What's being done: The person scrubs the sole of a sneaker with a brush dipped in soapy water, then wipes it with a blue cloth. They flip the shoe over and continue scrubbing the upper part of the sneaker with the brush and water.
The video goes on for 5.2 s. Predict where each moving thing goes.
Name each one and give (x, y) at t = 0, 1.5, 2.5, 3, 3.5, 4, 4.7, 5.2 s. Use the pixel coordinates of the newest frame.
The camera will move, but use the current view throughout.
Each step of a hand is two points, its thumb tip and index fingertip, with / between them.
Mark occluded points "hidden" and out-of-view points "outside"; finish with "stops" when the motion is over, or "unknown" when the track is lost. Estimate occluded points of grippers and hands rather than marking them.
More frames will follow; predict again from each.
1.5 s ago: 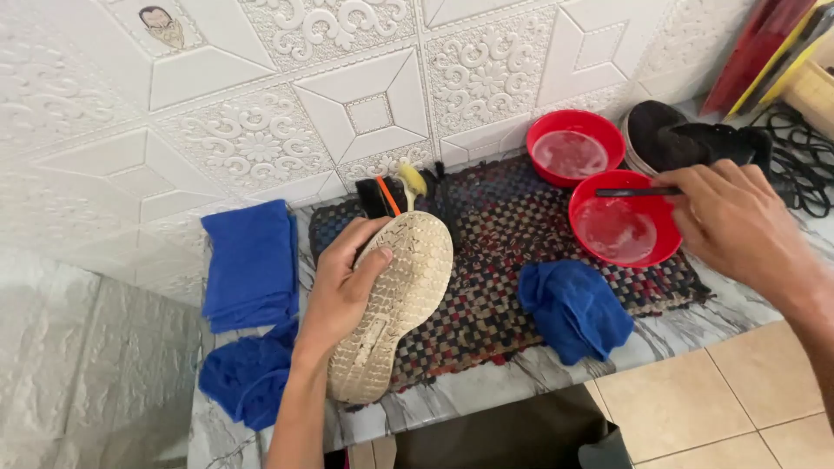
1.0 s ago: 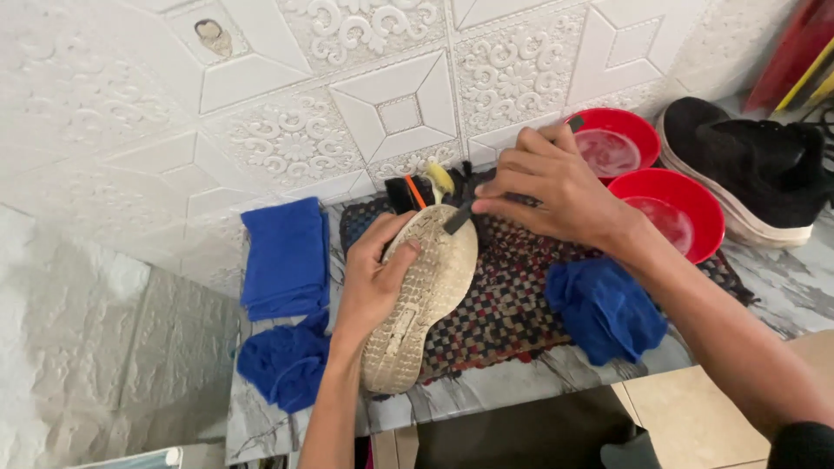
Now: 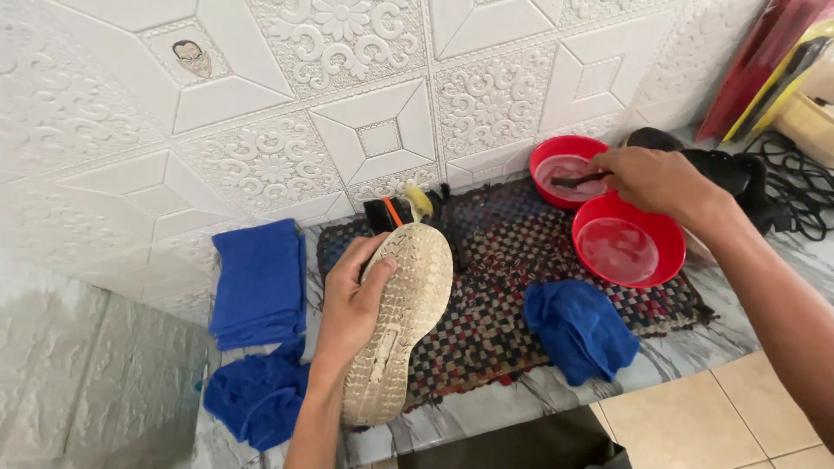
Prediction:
sneaker with dirty beige sole: (397, 319) (377, 318) (372, 317) (369, 316) (377, 313) stops
black toothbrush-style scrub brush: (607, 173) (444, 211) (420, 273) (413, 281) (474, 168) (596, 157) (664, 234) (657, 220)
left hand: (391, 257)/(400, 235) (367, 251)/(379, 230) (362, 245)/(372, 225) (362, 245)/(373, 226) (356, 244)/(368, 225) (361, 246)/(375, 230) (356, 245)/(360, 224) (363, 247)/(375, 229)
right hand: (611, 179)/(589, 171) (407, 248)/(432, 227) (381, 313)/(405, 283) (377, 323)/(404, 294) (437, 186)/(457, 170) (599, 168)/(590, 155) (668, 246)/(661, 221) (675, 223)/(657, 209)

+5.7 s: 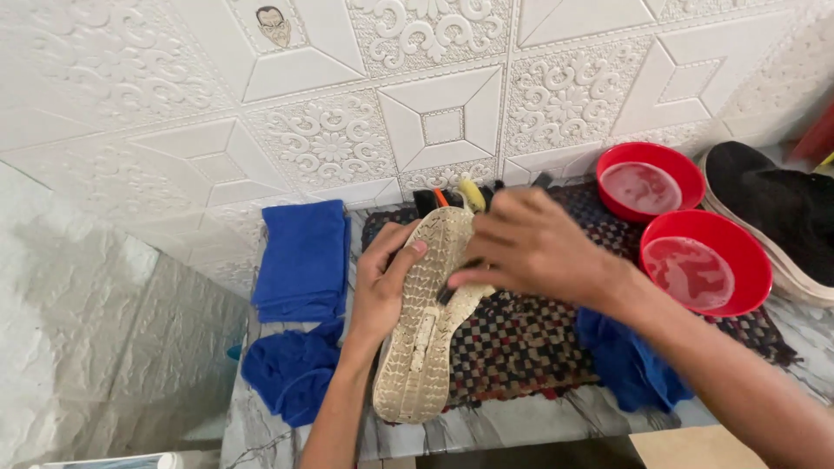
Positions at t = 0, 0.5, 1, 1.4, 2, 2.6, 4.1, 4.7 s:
black toothbrush-style scrub brush: (494, 240) (472, 277) (572, 161) (672, 179) (736, 265) (571, 266) (503, 200) (672, 139)
right hand: (444, 282)/(474, 257) (427, 314)/(462, 287) (527, 180)/(547, 154) (673, 186)/(657, 178) (741, 281)/(738, 249) (517, 306)/(541, 278) (457, 235)/(488, 219) (669, 147)/(664, 126)

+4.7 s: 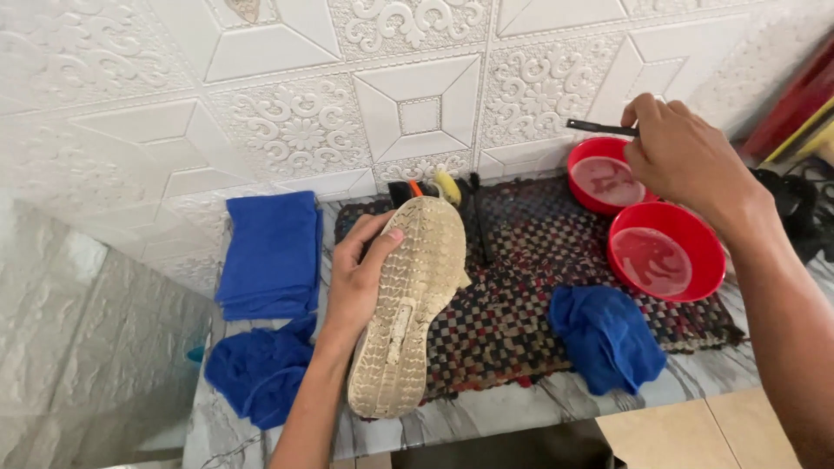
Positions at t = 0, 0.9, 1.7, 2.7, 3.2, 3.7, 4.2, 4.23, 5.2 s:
black toothbrush-style scrub brush: (641, 133) (694, 255) (485, 271) (454, 235) (600, 128) (657, 167) (676, 172) (683, 168) (578, 248)
right hand: (638, 140)/(633, 120) (700, 266)/(705, 240) (443, 288)/(464, 278) (413, 281)/(436, 257) (585, 149)/(588, 119) (661, 175)/(649, 161) (682, 182)/(674, 163) (695, 182)/(686, 164) (532, 271)/(559, 248)

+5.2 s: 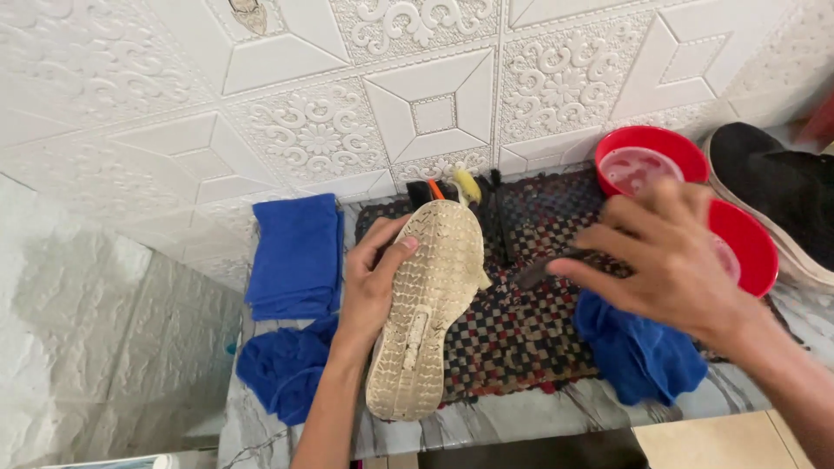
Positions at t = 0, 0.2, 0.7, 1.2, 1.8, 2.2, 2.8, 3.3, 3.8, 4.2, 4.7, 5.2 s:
black toothbrush-style scrub brush: (598, 248) (494, 221) (476, 211) (485, 168) (481, 166) (476, 197) (479, 205) (483, 166) (629, 114) (681, 156) (761, 233) (704, 231)
right hand: (549, 272)/(578, 247) (448, 258)/(469, 237) (440, 256)/(471, 231) (445, 212)/(475, 189) (442, 214)/(470, 191) (443, 243)/(466, 218) (440, 253)/(471, 226) (441, 203)/(477, 182) (584, 137)/(621, 109) (678, 163)/(662, 145) (772, 246)/(756, 220) (697, 243)/(687, 233)

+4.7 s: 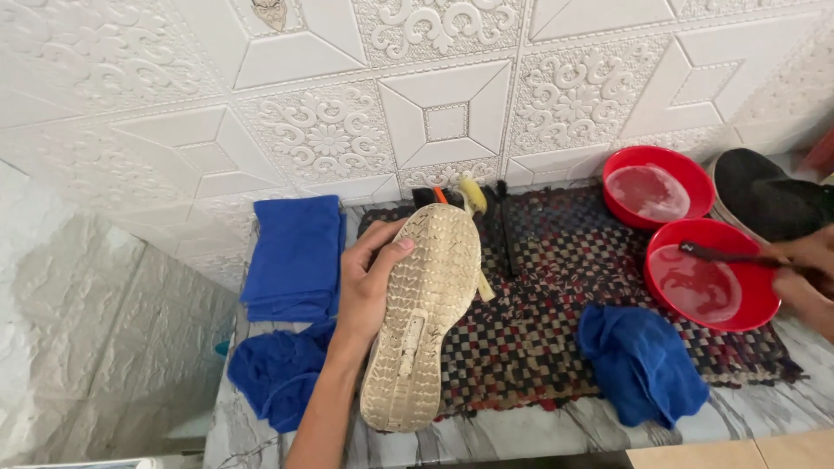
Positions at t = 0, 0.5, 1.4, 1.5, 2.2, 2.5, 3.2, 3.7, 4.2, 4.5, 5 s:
black toothbrush-style scrub brush: (762, 261) (713, 257) (462, 241) (442, 280) (480, 253) (498, 243) (487, 287) (682, 143) (731, 174) (740, 278) (655, 286)
right hand: (774, 274)/(758, 247) (705, 269)/(695, 258) (413, 291)/(445, 262) (403, 315)/(440, 284) (435, 291)/(468, 268) (447, 277)/(482, 255) (441, 313)/(473, 302) (674, 153)/(678, 131) (733, 182)/(723, 163) (741, 287)/(752, 263) (644, 316)/(616, 280)

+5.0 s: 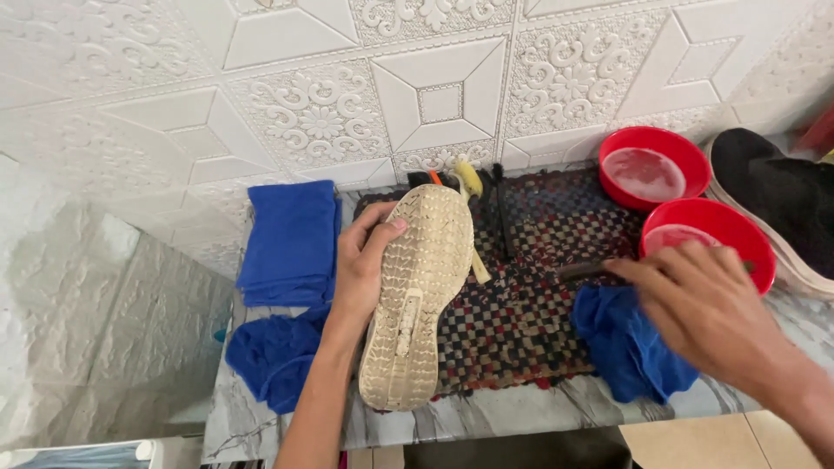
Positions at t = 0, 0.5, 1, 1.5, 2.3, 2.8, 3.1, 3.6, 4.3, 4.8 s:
black toothbrush-style scrub brush: (652, 267) (504, 307) (505, 242) (491, 231) (466, 264) (452, 295) (470, 289) (481, 280) (488, 241) (476, 252)
right hand: (640, 297)/(612, 262) (482, 318)/(467, 301) (465, 264)/(473, 260) (450, 265)/(468, 254) (432, 306)/(446, 293) (415, 318)/(428, 319) (430, 329)/(444, 316) (439, 318)/(451, 304) (444, 262)/(461, 252) (433, 284)/(450, 276)

